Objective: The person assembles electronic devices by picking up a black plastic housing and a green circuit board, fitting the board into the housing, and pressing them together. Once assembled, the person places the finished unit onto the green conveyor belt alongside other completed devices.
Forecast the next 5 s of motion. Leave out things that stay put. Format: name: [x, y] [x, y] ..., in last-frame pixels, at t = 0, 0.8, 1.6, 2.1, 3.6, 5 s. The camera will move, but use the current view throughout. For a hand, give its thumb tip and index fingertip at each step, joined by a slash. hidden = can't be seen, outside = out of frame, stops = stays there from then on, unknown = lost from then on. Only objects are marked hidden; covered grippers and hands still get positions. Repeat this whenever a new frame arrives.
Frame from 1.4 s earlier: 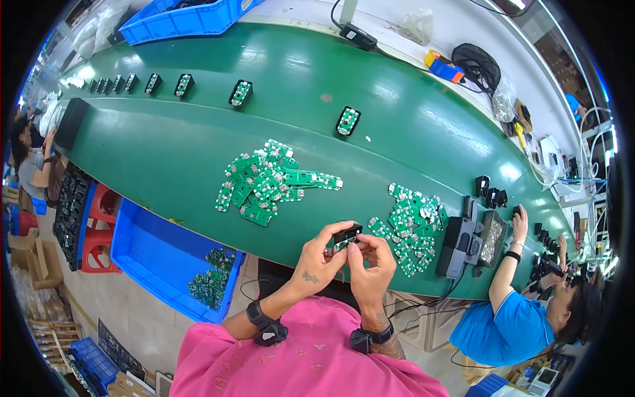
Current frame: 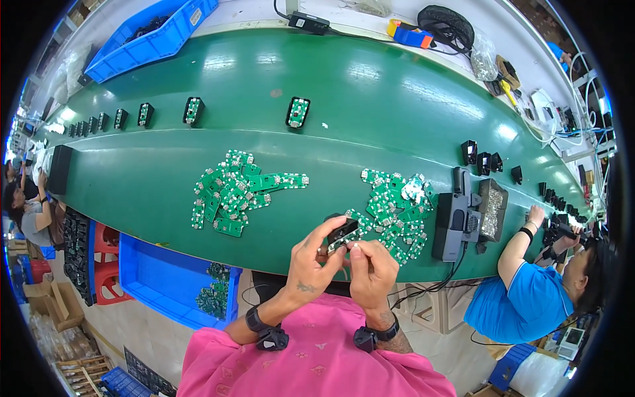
black plastic housing: [341, 232] [339, 244] [326, 227] [324, 229] [328, 233] [323, 231]
green circuit board: [342, 244] [339, 254] [330, 235] [335, 240] [328, 234] [333, 238]
left hand: [343, 248]/[342, 218] [332, 261]/[345, 230] [328, 246]/[327, 209] [328, 253]/[322, 212] [322, 231]/[325, 215] [329, 237]/[328, 214]
right hand: [354, 247]/[351, 245] [348, 263]/[352, 263] [351, 238]/[350, 238] [349, 237]/[342, 238] [335, 241]/[343, 233] [338, 248]/[342, 235]

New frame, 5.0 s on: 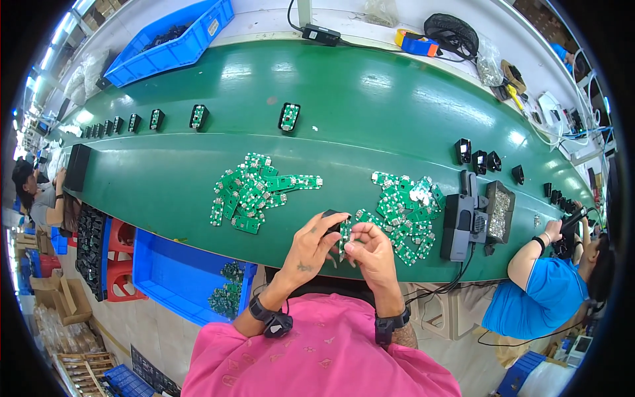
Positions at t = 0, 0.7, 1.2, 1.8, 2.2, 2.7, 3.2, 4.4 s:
black plastic housing: [335, 228] [347, 235] [355, 236] [351, 235] [354, 240] [357, 230] [351, 215] [318, 120]
green circuit board: [344, 236] [345, 245] [354, 237] [351, 234] [354, 233] [359, 231] [354, 215] [318, 119]
left hand: [341, 234]/[340, 213] [337, 239]/[347, 211] [345, 241]/[352, 214] [345, 231]/[350, 216] [345, 244]/[352, 226] [349, 223]/[350, 213] [336, 214]/[336, 216] [324, 230]/[320, 229]
right hand: [349, 245]/[353, 234] [349, 244]/[348, 253] [357, 239]/[359, 250] [354, 238]/[358, 216] [355, 245]/[359, 232] [367, 226]/[358, 222] [365, 212]/[357, 211] [426, 131]/[450, 121]

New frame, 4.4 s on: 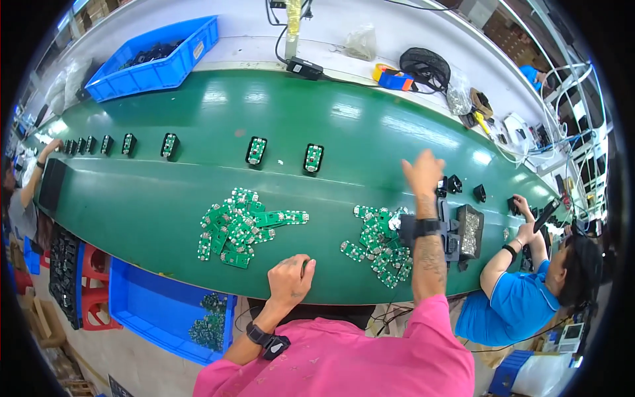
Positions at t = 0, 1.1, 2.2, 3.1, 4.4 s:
black plastic housing: hidden [292, 264] [319, 282] [327, 280] [324, 275]
green circuit board: [353, 251] [334, 296] [329, 286] [330, 287] [332, 281]
left hand: [312, 261]/[308, 260] [274, 254]/[296, 255] [329, 293]/[324, 267] [331, 293]/[335, 263] [324, 292]/[332, 260]
right hand: [403, 163]/[425, 153] [339, 312]/[340, 296] [343, 294]/[338, 283] [338, 281]/[335, 274] [341, 285]/[344, 286]

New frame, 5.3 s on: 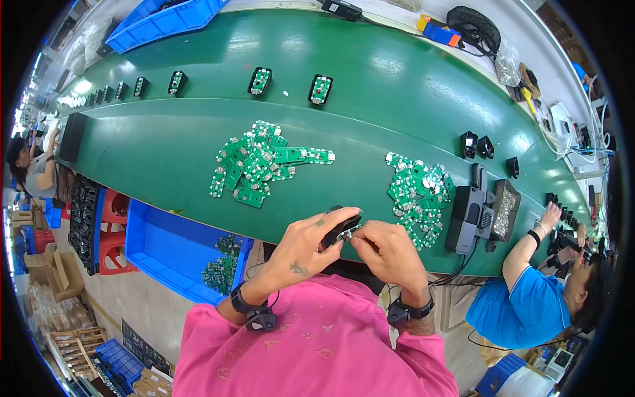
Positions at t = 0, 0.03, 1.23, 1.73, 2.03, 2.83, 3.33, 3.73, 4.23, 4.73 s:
black plastic housing: [340, 229] [340, 230] [363, 220] [357, 211] [360, 223] [364, 218] [361, 218] [366, 208] [314, 182] [333, 162]
green circuit board: [347, 233] [347, 234] [376, 227] [385, 229] [380, 241] [362, 223] [361, 218] [339, 198] [314, 177] [337, 162]
left hand: [338, 244]/[355, 208] [337, 244]/[354, 209] [337, 248]/[342, 205] [329, 229]/[331, 194] [333, 225]/[337, 198] [341, 225]/[348, 191] [345, 214]/[350, 200] [346, 214]/[348, 199] [315, 178]/[316, 165] [318, 170]/[317, 170]
right hand: [357, 241]/[360, 241] [357, 242]/[359, 240] [360, 222]/[357, 225] [356, 220]/[353, 233] [347, 234]/[348, 239] [356, 222]/[361, 240] [355, 219]/[364, 195] [357, 216]/[361, 195] [323, 180]/[326, 166] [349, 156]/[341, 154]

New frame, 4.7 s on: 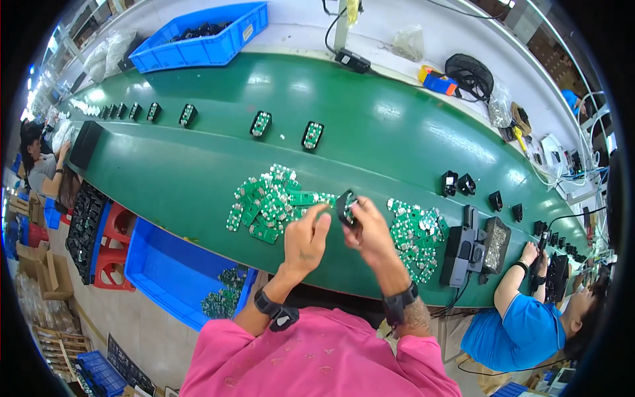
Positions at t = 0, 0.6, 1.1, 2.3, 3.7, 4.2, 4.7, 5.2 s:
black plastic housing: [347, 208] [369, 149] stops
green circuit board: [350, 208] [369, 148] stops
black plastic housing: [449, 184] [449, 184] [444, 177] [321, 238] [340, 249] [348, 249] [345, 248] [355, 248]
green circuit board: [399, 207] [399, 207] [399, 207] [405, 185] [372, 256] [366, 259] [364, 261] [356, 260]
left hand: [329, 214]/[327, 214] [328, 252]/[326, 250] [335, 253]/[332, 251] [310, 229]/[317, 221] [340, 240]/[345, 237] [345, 239]/[353, 234] [338, 235]/[348, 232] [353, 257]/[355, 231]
right hand: [356, 202]/[349, 201] [376, 146]/[391, 143] [437, 183]/[448, 192] [394, 190]/[403, 178] [364, 267]/[368, 247] [358, 268]/[362, 247] [361, 268]/[362, 251] [350, 269]/[357, 251]

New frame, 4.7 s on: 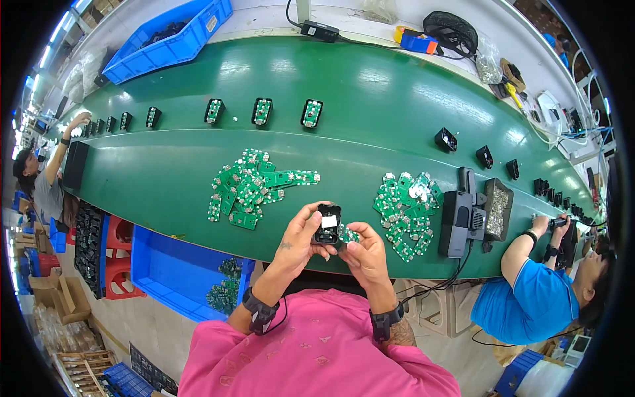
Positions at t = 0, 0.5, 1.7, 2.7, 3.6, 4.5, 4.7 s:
black plastic housing: [326, 224] [336, 223] [334, 228] [332, 224] [343, 227] [336, 225] [331, 223]
green circuit board: [348, 236] [340, 236] [339, 239] [337, 231] [351, 238] [338, 224] [334, 223]
left hand: [316, 212]/[329, 207] [334, 233]/[335, 205] [332, 241]/[337, 210] [334, 242]/[333, 206] [345, 239]/[348, 212] [327, 229]/[335, 208] [325, 218]/[330, 206]
right hand: [346, 244]/[347, 225] [335, 246]/[340, 226] [344, 247]/[346, 248] [344, 235]/[345, 236] [353, 231]/[358, 247] [341, 236]/[342, 245] [339, 234]/[343, 230]

